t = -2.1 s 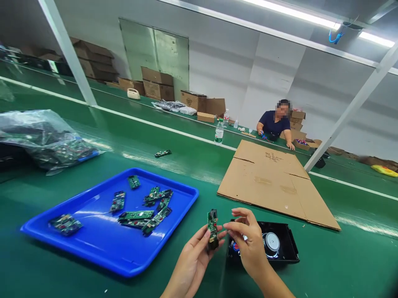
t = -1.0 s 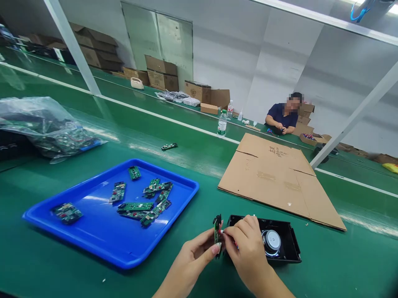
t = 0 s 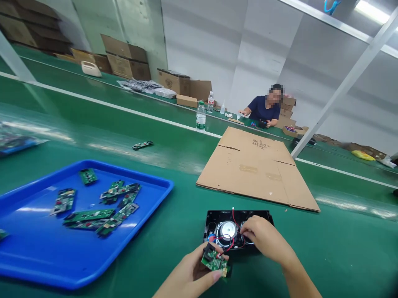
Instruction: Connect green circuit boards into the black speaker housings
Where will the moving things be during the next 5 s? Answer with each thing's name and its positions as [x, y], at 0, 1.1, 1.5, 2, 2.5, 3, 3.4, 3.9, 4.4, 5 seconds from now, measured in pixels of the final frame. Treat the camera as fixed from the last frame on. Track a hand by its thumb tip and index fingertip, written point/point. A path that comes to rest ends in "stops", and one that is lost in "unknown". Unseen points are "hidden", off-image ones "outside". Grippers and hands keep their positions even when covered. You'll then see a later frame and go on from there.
black speaker housing: [239, 231] [239, 231] [239, 231] [239, 231] [239, 231] [239, 231] [239, 231] [239, 231] [239, 231] [263, 236]
green circuit board: [215, 261] [224, 235] [225, 233] [227, 234] [226, 235] [224, 230] [227, 229] [226, 230] [228, 230] [255, 234]
left hand: [225, 269]/[224, 254] [232, 235]/[235, 225] [233, 230]/[237, 220] [231, 231]/[240, 222] [233, 232]/[242, 226] [228, 227]/[233, 224] [230, 227]/[233, 227] [234, 228]/[236, 229] [235, 227]/[240, 228] [218, 212]/[216, 204]
right hand: [247, 232]/[241, 240] [236, 234]/[234, 238] [237, 229]/[236, 234] [237, 229]/[237, 236] [233, 232]/[237, 232] [245, 220]/[245, 218] [240, 227]/[236, 231] [237, 228]/[237, 231] [237, 228]/[234, 224] [282, 264]/[276, 222]

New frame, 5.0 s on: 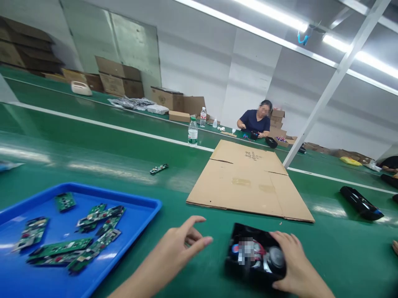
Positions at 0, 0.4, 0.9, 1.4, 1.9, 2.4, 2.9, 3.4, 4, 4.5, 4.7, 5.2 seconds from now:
black speaker housing: [256, 254] [306, 260] outside outside hidden hidden hidden hidden hidden hidden hidden hidden
black speaker housing: hidden hidden [252, 156] [252, 156] [252, 156] [250, 157] [236, 197] [242, 243] [244, 238] stops
green circuit board: [159, 169] [160, 169] [173, 168] [184, 168] [215, 179] [214, 177] [214, 178] [215, 176] [200, 213] [200, 225] [201, 229] [196, 228]
left hand: [208, 231]/[206, 223] [161, 176]/[165, 183] unknown

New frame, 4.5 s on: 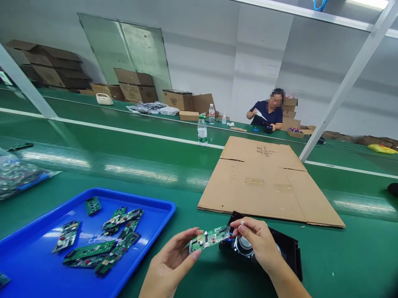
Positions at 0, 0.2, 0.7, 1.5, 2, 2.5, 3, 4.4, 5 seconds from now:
green circuit board: [210, 239] [213, 245] [211, 246] [217, 258] [221, 273] [234, 240] [234, 240] [234, 242] [239, 237]
left hand: [201, 248]/[197, 231] [204, 250]/[203, 233] [218, 252]/[213, 245] [215, 273]/[218, 263] [225, 267]/[225, 253] [243, 246]/[242, 233] [243, 243]/[243, 230] [244, 242]/[248, 236] [248, 237]/[244, 233]
right hand: [236, 225]/[228, 228] [233, 231]/[227, 236] [225, 244]/[221, 256] [226, 249]/[220, 263] [275, 250]/[257, 256] [255, 234]/[248, 238] [249, 241]/[250, 248] [248, 245]/[249, 241] [269, 232]/[266, 237]

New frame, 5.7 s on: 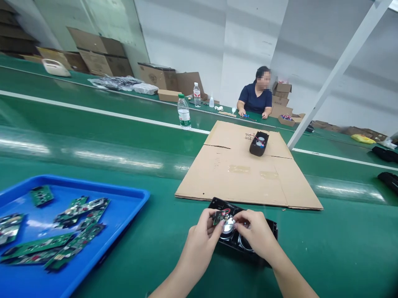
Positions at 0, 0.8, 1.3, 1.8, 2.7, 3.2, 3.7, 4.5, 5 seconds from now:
black speaker housing: [239, 230] [239, 230] [239, 230] [239, 231] [363, 249] [380, 257] [380, 257] [380, 257] hidden
green circuit board: [223, 219] [225, 221] [224, 226] [228, 221] [356, 235] hidden hidden hidden hidden
black speaker housing: [259, 143] [259, 143] [259, 143] [259, 143] [259, 143] [259, 143] [259, 144] [247, 217] [237, 253]
left hand: [225, 219]/[222, 216] [228, 223]/[227, 224] [229, 227]/[231, 232] [229, 227]/[228, 227] [223, 185]/[220, 176] [221, 185]/[221, 178] [228, 198]/[228, 184] [235, 213]/[243, 205] [231, 231]/[240, 227]
right hand: [234, 224]/[230, 224] [234, 224]/[233, 230] [234, 226]/[231, 222] [236, 235]/[233, 213] [358, 253]/[374, 241] [283, 178]/[285, 169] [250, 160]/[252, 156] [226, 255]/[223, 251] unknown

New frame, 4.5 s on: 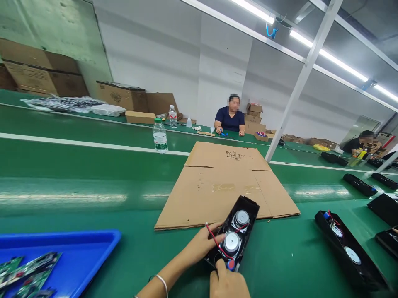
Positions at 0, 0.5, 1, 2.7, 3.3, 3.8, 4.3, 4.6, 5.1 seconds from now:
black speaker housing: [235, 234] [230, 272] [218, 279] [229, 277] stops
green circuit board: [42, 295] [42, 295] outside [186, 285] outside [183, 291] [214, 284] [214, 281] [218, 279]
left hand: [223, 233]/[230, 223] [221, 252]/[229, 246] outside outside/[194, 278] outside/[145, 284] unknown

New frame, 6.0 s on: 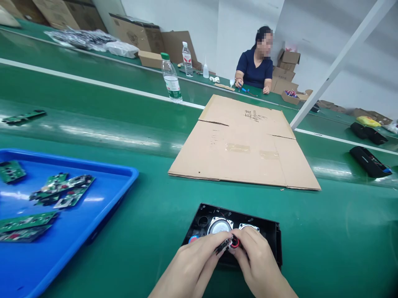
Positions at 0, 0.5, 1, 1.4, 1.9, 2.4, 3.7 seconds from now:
green circuit board: [224, 245] [220, 246] [218, 240] [218, 235] [221, 233] [225, 233] [224, 241]
right hand: [233, 245]/[225, 244] [233, 244]/[229, 239] [239, 238]/[229, 239] [246, 234]/[236, 231] [238, 237]/[231, 244] [236, 242]/[232, 254] [236, 247]/[234, 228]

